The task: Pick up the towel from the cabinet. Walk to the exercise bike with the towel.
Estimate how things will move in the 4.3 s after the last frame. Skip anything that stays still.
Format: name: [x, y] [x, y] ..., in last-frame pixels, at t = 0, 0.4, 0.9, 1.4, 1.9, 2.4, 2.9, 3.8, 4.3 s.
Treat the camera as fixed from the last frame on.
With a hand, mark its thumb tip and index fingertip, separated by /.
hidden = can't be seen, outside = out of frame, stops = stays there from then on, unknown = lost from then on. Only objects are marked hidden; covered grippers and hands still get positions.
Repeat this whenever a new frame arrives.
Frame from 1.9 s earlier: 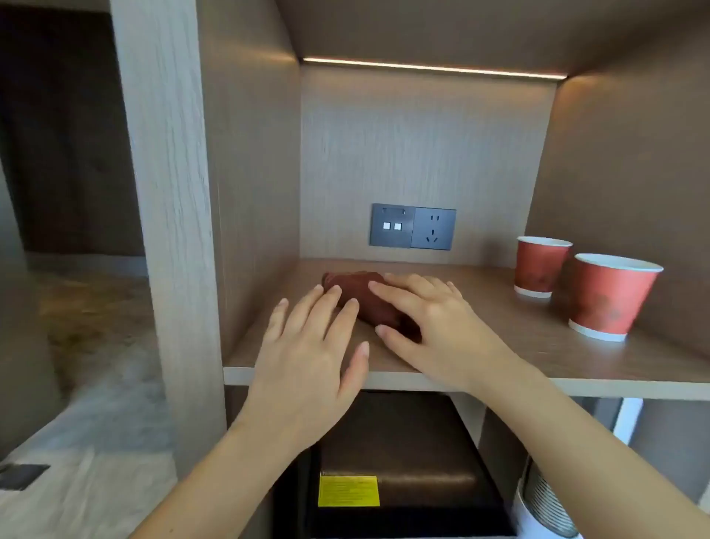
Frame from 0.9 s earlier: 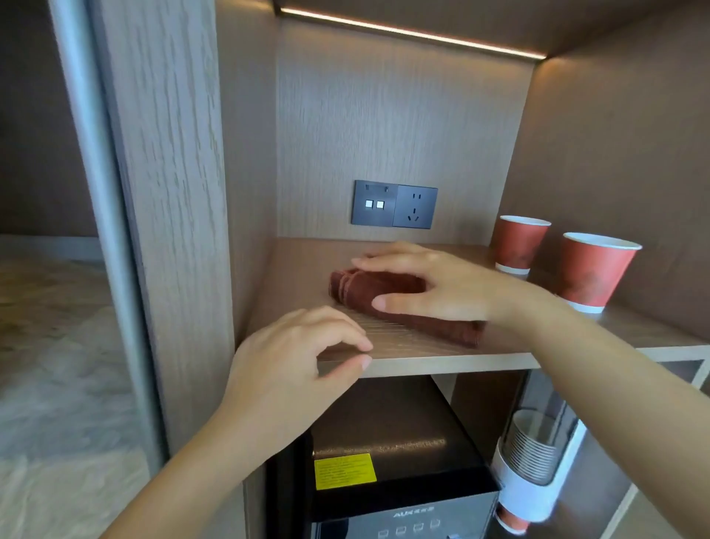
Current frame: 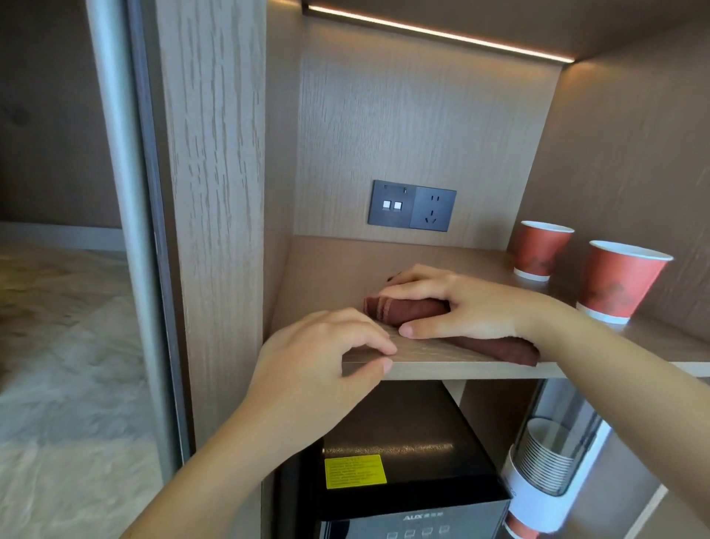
brown folded towel: [444, 322] [460, 336] [517, 439] outside hidden hidden hidden hidden hidden
left hand: [398, 350]/[409, 346] [397, 348]/[406, 350] [387, 434]/[394, 397] outside unknown
right hand: [393, 328]/[365, 299] [409, 327]/[384, 303] [477, 398]/[464, 348] outside unknown

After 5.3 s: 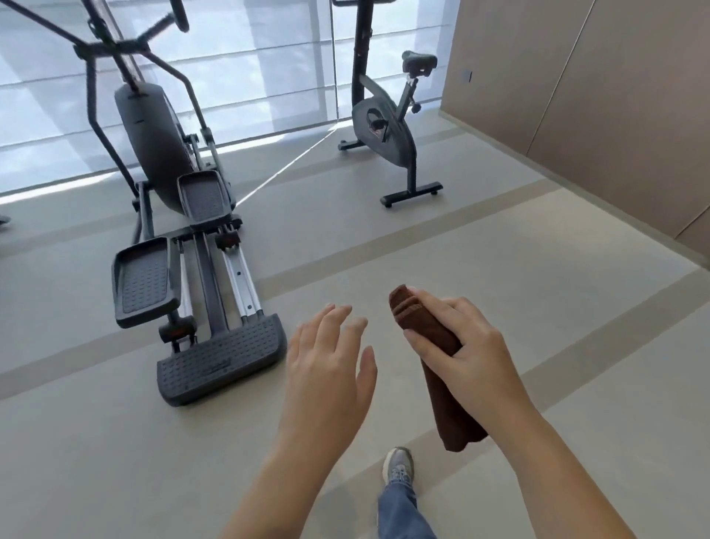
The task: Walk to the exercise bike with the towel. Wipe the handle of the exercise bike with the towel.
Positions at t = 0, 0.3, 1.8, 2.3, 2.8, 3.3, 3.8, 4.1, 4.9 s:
brown folded towel: [439, 365] [472, 207] [392, 32] [369, 21] outside outside outside stops
left hand: [364, 346]/[360, 321] [429, 194]/[424, 184] [364, 34]/[363, 35] [348, 30]/[347, 31] [321, 5]/[320, 5] outside outside outside outside
right hand: [405, 333]/[407, 287] [449, 187]/[449, 157] [385, 28]/[385, 13] [363, 16]/[364, 8] outside outside outside outside outside

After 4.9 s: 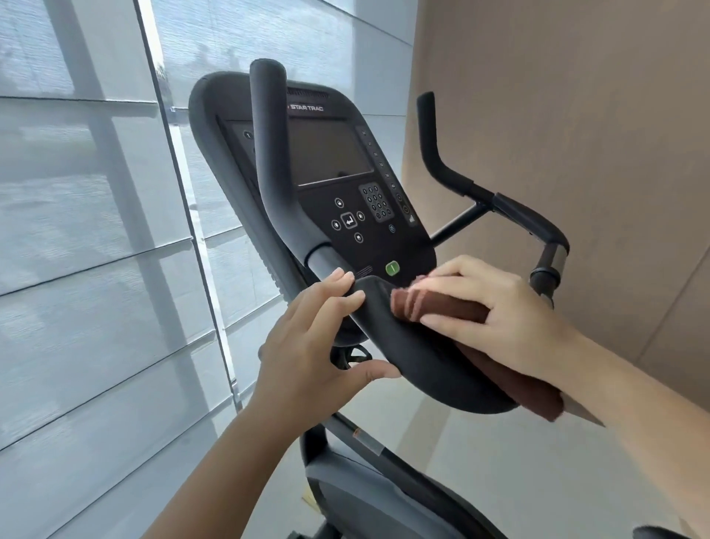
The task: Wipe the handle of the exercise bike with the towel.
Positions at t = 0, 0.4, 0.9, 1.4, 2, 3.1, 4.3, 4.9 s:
brown folded towel: [475, 342] [499, 359] [513, 354] [486, 323] [502, 326] [414, 332] [451, 394] [659, 434]
left hand: [405, 361]/[361, 293] [405, 364]/[361, 293] [405, 357]/[362, 298] [407, 361]/[363, 297] [407, 356]/[363, 293] [358, 317]/[356, 269] [366, 341]/[353, 276] [464, 399]/[429, 324]
right hand: [420, 317]/[403, 285] [458, 347]/[436, 316] [457, 339]/[434, 311] [433, 317]/[408, 290] [444, 326]/[415, 300] [370, 324]/[364, 295] [415, 398]/[396, 369] [602, 406]/[589, 367]

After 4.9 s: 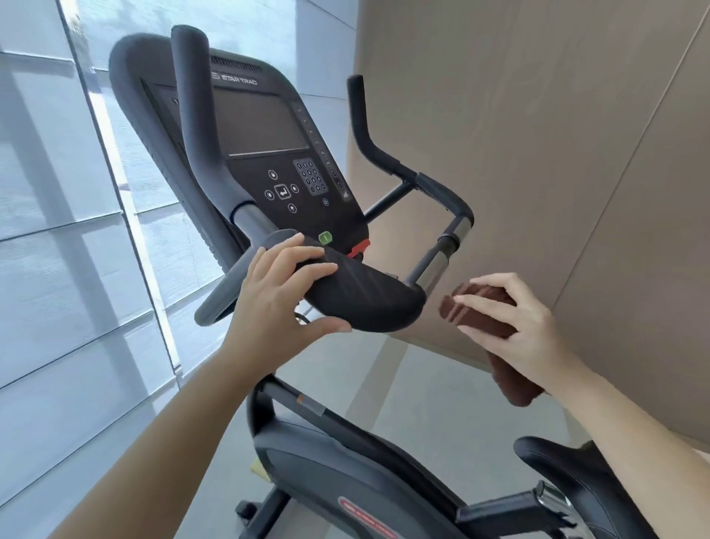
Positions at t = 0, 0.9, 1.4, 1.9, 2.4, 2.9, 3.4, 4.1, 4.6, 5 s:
brown folded towel: [495, 337] [411, 310] [341, 259] [247, 147] [248, 185] [243, 178] [213, 119] [210, 169] [194, 100] [177, 130]
left hand: [355, 316]/[334, 265] [344, 315]/[325, 262] [282, 257]/[265, 217] [231, 203]/[191, 119] [228, 204]/[188, 114] [228, 206]/[190, 118] [213, 194]/[190, 120] [218, 189]/[190, 118] [181, 170]/[184, 126] [184, 165]/[195, 145]
right hand: [462, 323]/[455, 295] [373, 294]/[362, 267] [290, 240]/[283, 213] [214, 108]/[217, 79] [213, 183]/[195, 156] [209, 182]/[194, 157] [187, 100]/[183, 58] [192, 180]/[183, 157] [183, 78]/[181, 40] [168, 121]/[181, 99]

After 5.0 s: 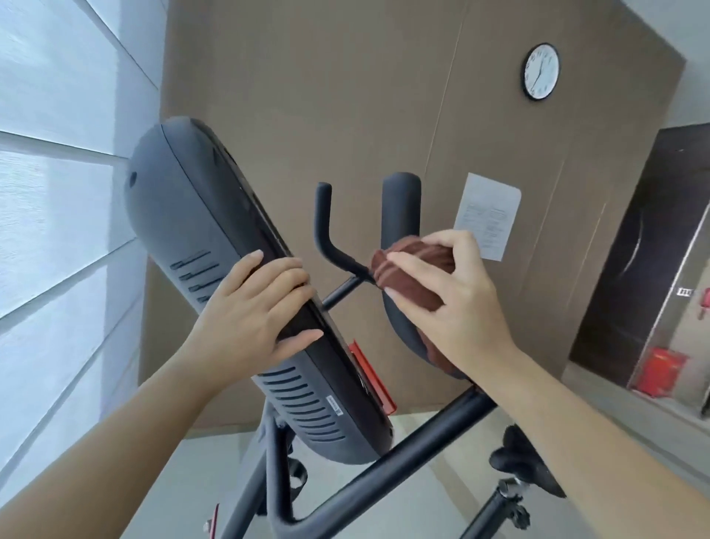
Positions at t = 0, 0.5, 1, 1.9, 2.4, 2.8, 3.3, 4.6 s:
brown folded towel: [422, 289] [406, 300] [419, 331] [418, 312] [525, 408] [547, 416] [603, 435] [576, 381]
left hand: [320, 317]/[300, 284] [312, 309]/[299, 281] [308, 303]/[303, 279] [306, 308]/[301, 289] [385, 369]/[399, 330] [478, 387]/[474, 355] [533, 383]/[500, 365] [555, 380]/[529, 374]
right hand: [392, 277]/[390, 247] [376, 295]/[383, 265] [388, 333]/[388, 300] [389, 299]/[398, 269] [487, 382]/[485, 352] [520, 409]/[514, 381] [584, 432]/[571, 405] [548, 366]/[536, 345]

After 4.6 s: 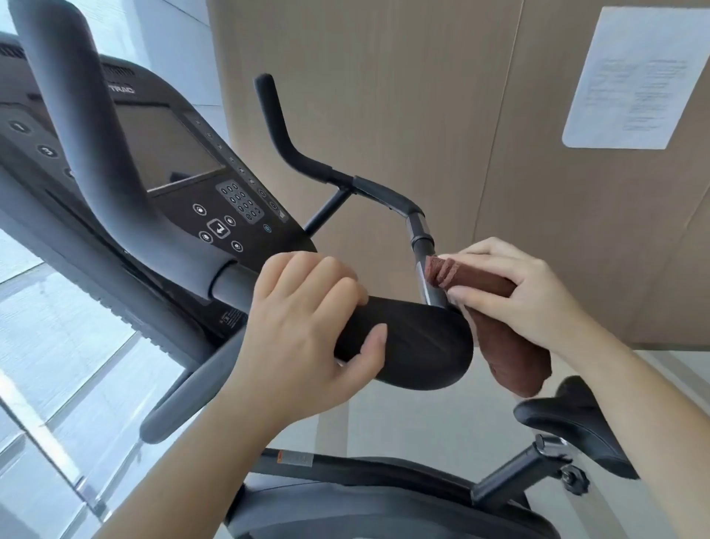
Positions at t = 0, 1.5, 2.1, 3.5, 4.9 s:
brown folded towel: [494, 317] [453, 301] [450, 276] [460, 291] [441, 250]
left hand: [375, 309]/[352, 298] [436, 323]/[421, 319] [430, 326]/[415, 313] [439, 330]/[426, 318] [448, 279]/[430, 280]
right hand: [447, 291]/[434, 259] [445, 284]/[421, 276] [426, 277]/[405, 288] [463, 292]/[444, 271] [428, 237]/[407, 236]

